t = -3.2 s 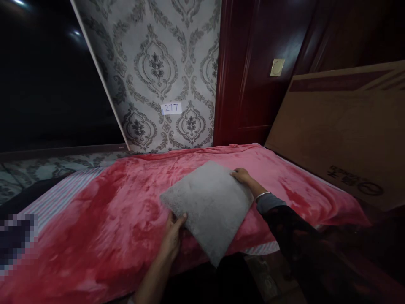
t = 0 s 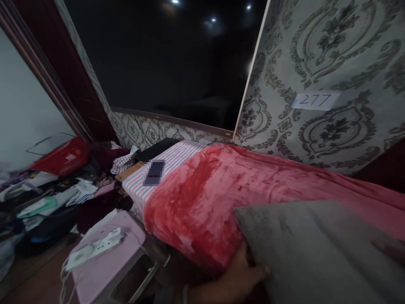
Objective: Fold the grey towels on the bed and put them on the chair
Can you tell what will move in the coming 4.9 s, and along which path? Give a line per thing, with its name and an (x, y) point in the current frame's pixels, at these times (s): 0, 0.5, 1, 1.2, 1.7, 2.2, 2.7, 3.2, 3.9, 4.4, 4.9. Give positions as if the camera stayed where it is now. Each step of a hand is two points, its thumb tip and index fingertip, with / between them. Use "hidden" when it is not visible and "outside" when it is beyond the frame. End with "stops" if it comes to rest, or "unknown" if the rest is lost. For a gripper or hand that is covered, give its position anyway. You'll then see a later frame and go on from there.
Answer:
folded grey towel: (320, 253) outside hidden hidden hidden hidden hidden hidden hidden hidden hidden
left hand: (272, 272)/(262, 233) (279, 273)/(267, 241) unknown

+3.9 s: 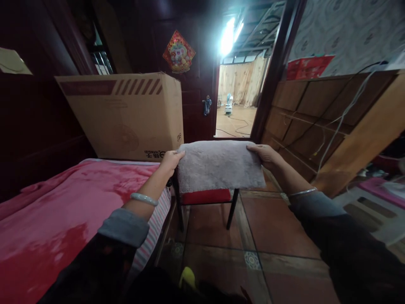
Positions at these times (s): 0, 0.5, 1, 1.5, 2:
left hand: (181, 144)/(181, 146) (189, 151)/(182, 157) (184, 150)/(181, 154) (181, 150)/(179, 151) (210, 160)/(205, 142)

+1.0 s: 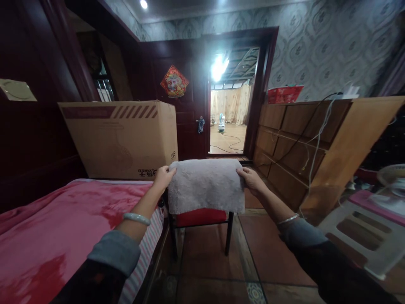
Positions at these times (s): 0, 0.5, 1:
left hand: (177, 170)/(174, 173) (175, 170)/(172, 171) (202, 179)/(197, 162)
right hand: (234, 170)/(237, 173) (236, 166)/(239, 168) (207, 173)/(205, 161)

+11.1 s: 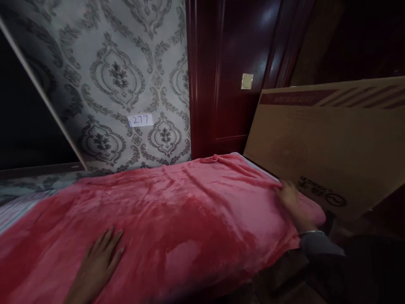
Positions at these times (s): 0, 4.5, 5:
left hand: (120, 248)/(122, 233) (4, 251)/(5, 242) outside

